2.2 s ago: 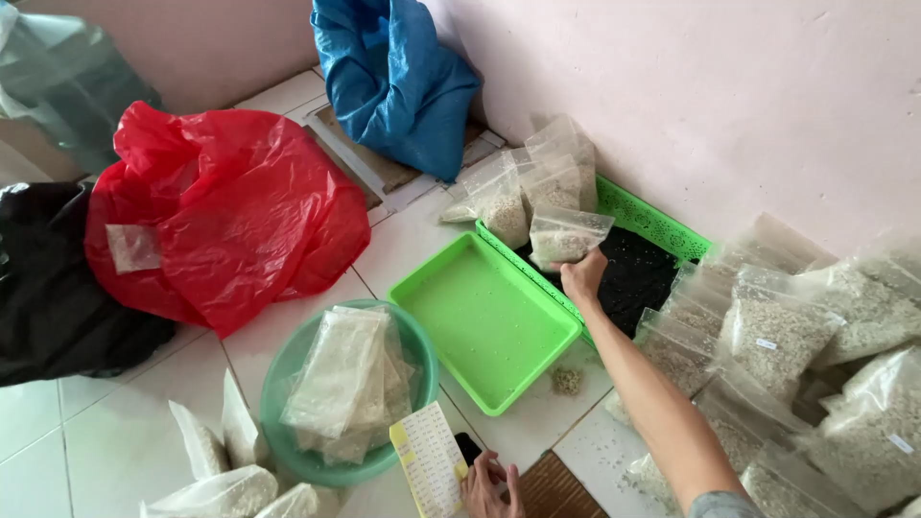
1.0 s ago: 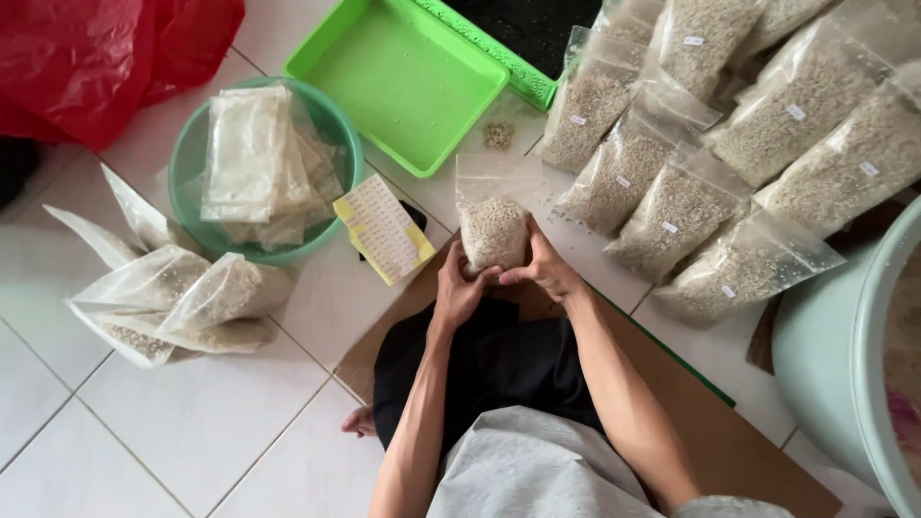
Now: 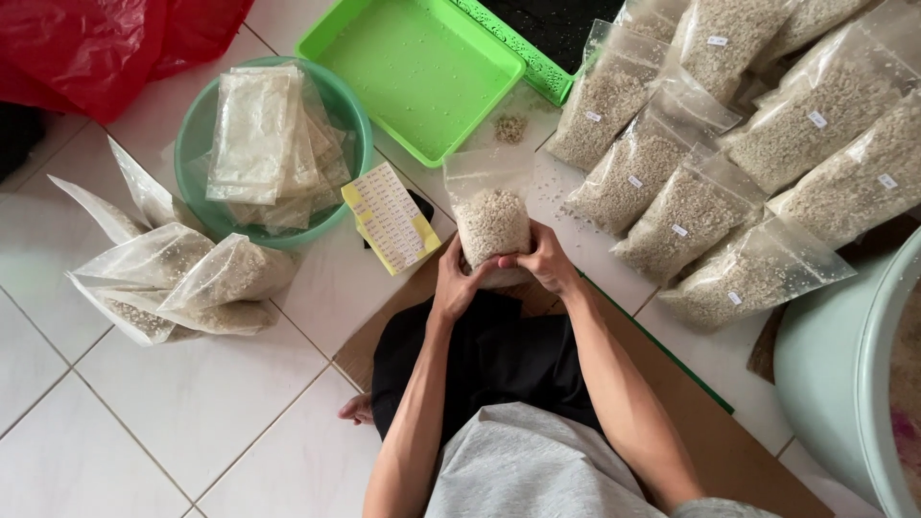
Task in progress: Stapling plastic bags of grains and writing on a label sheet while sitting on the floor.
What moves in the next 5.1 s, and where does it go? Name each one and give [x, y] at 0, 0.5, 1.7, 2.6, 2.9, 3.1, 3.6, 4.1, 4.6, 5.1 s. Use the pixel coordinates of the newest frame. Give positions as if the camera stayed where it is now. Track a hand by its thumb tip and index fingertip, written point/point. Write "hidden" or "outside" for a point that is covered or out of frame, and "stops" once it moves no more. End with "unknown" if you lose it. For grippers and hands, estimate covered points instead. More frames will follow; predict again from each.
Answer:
left hand: [507, 262]/[488, 239] [500, 261]/[484, 243] [491, 241]/[456, 201] [487, 228]/[459, 185] [487, 219]/[486, 192] [483, 218]/[480, 205] [480, 216]/[477, 226] [481, 233]/[477, 225] [496, 222]/[477, 217] [505, 221]/[491, 209]
right hand: [490, 268]/[496, 233] [491, 257]/[500, 237] [478, 252]/[495, 206] [522, 217]/[542, 171] [507, 209]/[505, 172] [526, 202]/[524, 189] [539, 202]/[530, 205] [514, 211]/[516, 220] [505, 200]/[515, 214] [512, 210]/[518, 214]

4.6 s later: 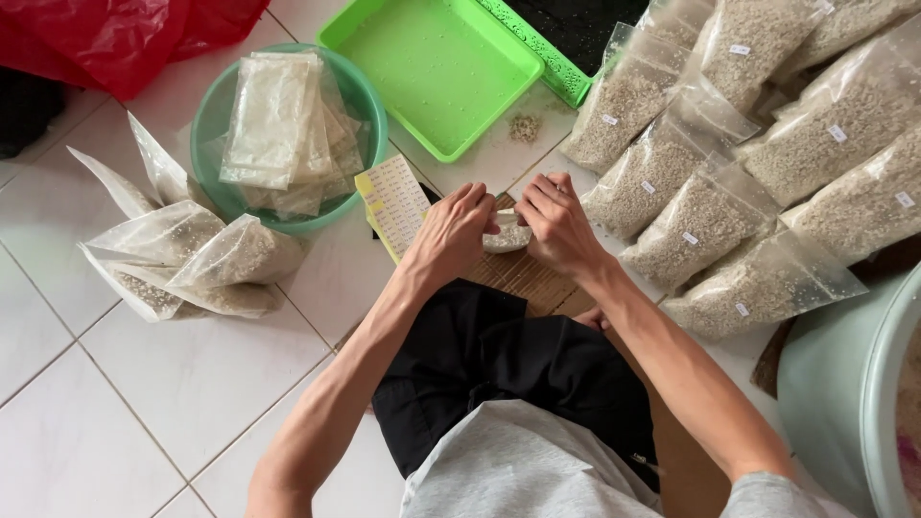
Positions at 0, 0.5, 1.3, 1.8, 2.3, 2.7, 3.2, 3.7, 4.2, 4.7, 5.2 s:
small clear zip bag of grains: [507, 233] [515, 231] [507, 230] [500, 233] [512, 232] [517, 232] [503, 225] [500, 216] [505, 211] [671, 148] [750, 119]
left hand: [503, 224]/[484, 218] [512, 223]/[498, 211] [487, 235]/[480, 219] [483, 228]/[478, 226] [495, 228]/[491, 224] [494, 225]/[496, 218] [476, 205]/[455, 172] [492, 236]/[481, 230] [484, 243]/[480, 252] [464, 241]/[471, 233] [486, 244]/[489, 237]
right hand: [513, 203]/[522, 217] [519, 212]/[526, 217] [536, 211]/[536, 219] [512, 220]/[521, 226] [536, 224]/[536, 224] [533, 222]/[533, 219] [496, 253]/[511, 220] [481, 267]/[497, 209] [486, 246]/[505, 202] [622, 161]/[663, 146] [671, 155]/[714, 143]

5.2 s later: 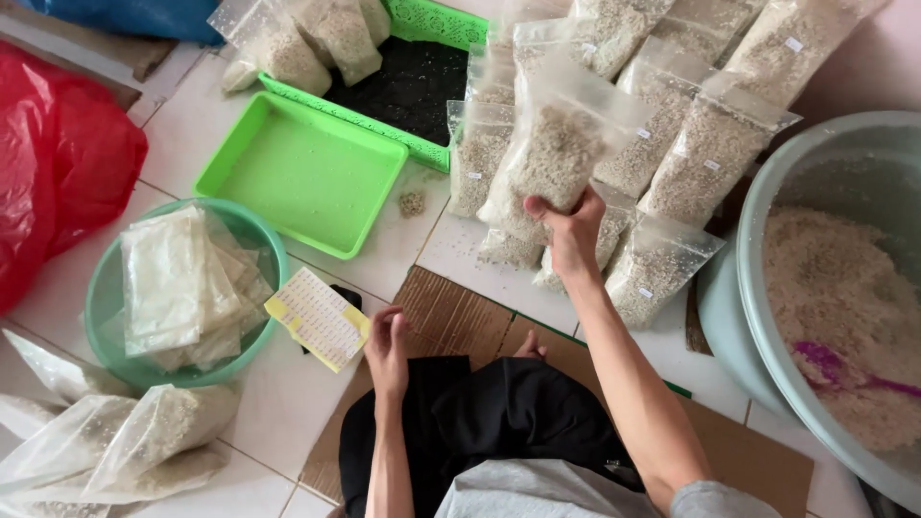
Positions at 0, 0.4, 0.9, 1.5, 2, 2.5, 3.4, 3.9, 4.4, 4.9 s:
small clear zip bag of grains: [558, 150] [431, 262] [408, 285] [421, 307] [421, 307] [421, 307] [421, 307] [421, 307] [414, 303] [417, 294]
yellow sheet of white labels: [319, 318] [319, 318] [319, 318] [319, 318] [319, 318] [319, 318] [309, 307] [266, 333] stops
black cloth: [347, 298] [347, 298] [347, 298] [347, 298] [347, 298] [347, 298] [351, 300] [333, 289] [409, 303] [421, 305]
left hand: [401, 316]/[403, 308] [445, 303]/[414, 281] [403, 290]/[398, 308] [410, 240]/[412, 224] [467, 171]/[445, 141] [398, 218]/[388, 204] [306, 325]/[297, 316] [293, 353]/[245, 359] [443, 349]/[384, 307] [436, 346]/[388, 304]
right hand: [513, 194]/[543, 174] [439, 304]/[442, 283] [406, 302]/[427, 264] [434, 252]/[431, 202] [551, 106]/[515, 49] [502, 169]/[429, 146] [372, 308]/[349, 280] [350, 300]/[342, 275] [437, 320]/[418, 298] [430, 283]/[422, 265]

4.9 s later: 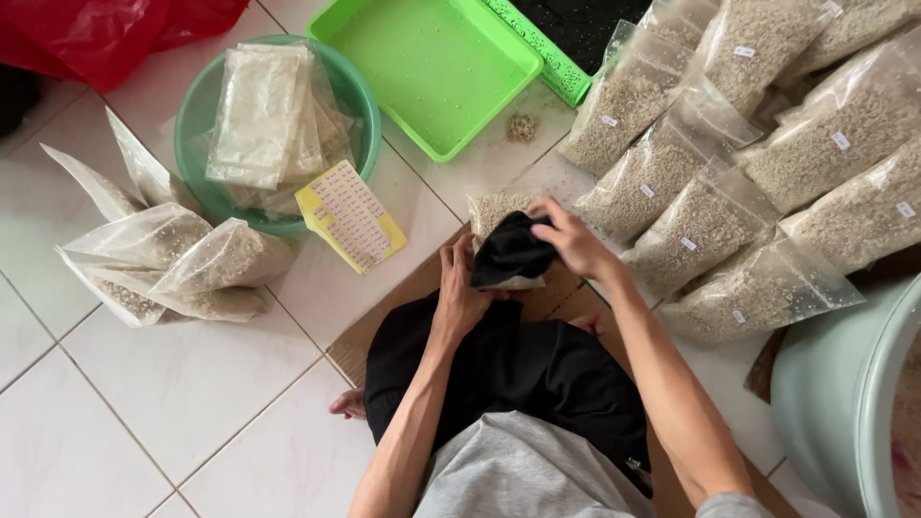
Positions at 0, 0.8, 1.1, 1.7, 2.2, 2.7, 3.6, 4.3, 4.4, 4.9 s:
small clear zip bag of grains: [505, 235] [502, 246] [500, 229] [498, 249] [500, 235] [503, 227] [533, 217] [593, 210] [584, 209] [612, 208]
black cloth: [512, 249] [497, 214] [477, 237] [491, 212] [532, 243] [439, 237] [551, 188] [522, 268] [507, 246] [488, 254]
left hand: [505, 294]/[473, 233] [508, 292]/[474, 237] [505, 284]/[473, 244] [508, 290]/[478, 242] [518, 288]/[483, 224] [438, 233]/[413, 207] [581, 208]/[571, 159] [527, 258]/[524, 235] [508, 239]/[503, 224] [483, 244]/[473, 233]
right hand: [526, 229]/[521, 206] [500, 226]/[489, 203] [482, 259]/[470, 233] [493, 234]/[480, 212] [540, 237]/[546, 212] [475, 236]/[518, 196] [556, 239]/[544, 219] [569, 215]/[647, 172] [541, 225]/[647, 185] [571, 210]/[672, 197]

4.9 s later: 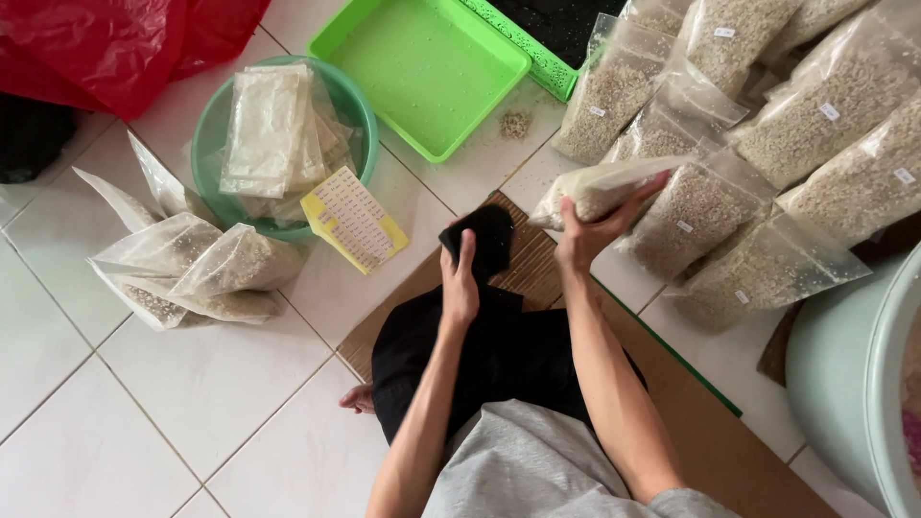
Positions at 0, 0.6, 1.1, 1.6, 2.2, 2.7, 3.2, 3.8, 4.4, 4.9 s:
small clear zip bag of grains: [602, 190] [611, 194] [619, 194] [610, 194] [600, 193] [570, 189] [500, 192] [439, 201] [407, 222] [422, 212]
black cloth: [479, 242] [521, 248] [534, 243] [531, 246] [512, 267] [472, 210] [456, 221] [382, 202] stops
left hand: [474, 232]/[467, 223] [495, 269]/[526, 248] [530, 286]/[547, 278] [512, 271]/[529, 264] [500, 282]/[517, 273] [471, 213]/[476, 194] [483, 216]/[475, 195] [435, 233]/[420, 216] [418, 242]/[404, 241] [422, 227]/[418, 227]
right hand: [560, 195]/[659, 175] [583, 195]/[678, 180] [588, 190]/[689, 180] [584, 189]/[686, 176] [571, 194]/[667, 171] [538, 206]/[609, 153] [506, 217]/[528, 171] [427, 239]/[452, 187] [404, 289]/[419, 200] [430, 244]/[446, 187]

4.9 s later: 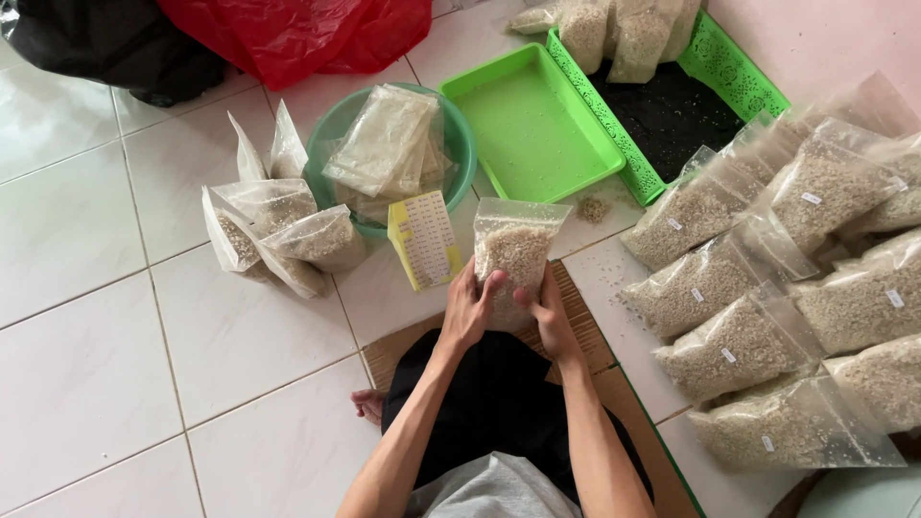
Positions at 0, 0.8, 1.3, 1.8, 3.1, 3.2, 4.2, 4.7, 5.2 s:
small clear zip bag of grains: [511, 259] [511, 270] [516, 279] [600, 294] [575, 311] [553, 309] stops
yellow sheet of white labels: [424, 240] [424, 240] [424, 240] [424, 240] [424, 240] [424, 240] [424, 240] [414, 236] [484, 234]
black cloth: [510, 239] [510, 239] [510, 239] [510, 239] [510, 239] [510, 239] [535, 263] [495, 275] [495, 275]
left hand: [512, 272]/[500, 270] [504, 248]/[489, 248] [505, 247]/[492, 254] [558, 267]/[548, 277] [482, 270]/[498, 240] [485, 262]/[499, 238] [523, 289]/[533, 264] [417, 249]/[389, 238] [472, 232]/[449, 220]
right hand: [504, 289]/[532, 245] [497, 295]/[525, 259] [510, 301]/[527, 263] [569, 283]/[591, 299] [583, 290]/[603, 278] [613, 285]/[607, 269] [529, 285]/[541, 245] [544, 290]/[539, 262] [546, 278]/[545, 260]

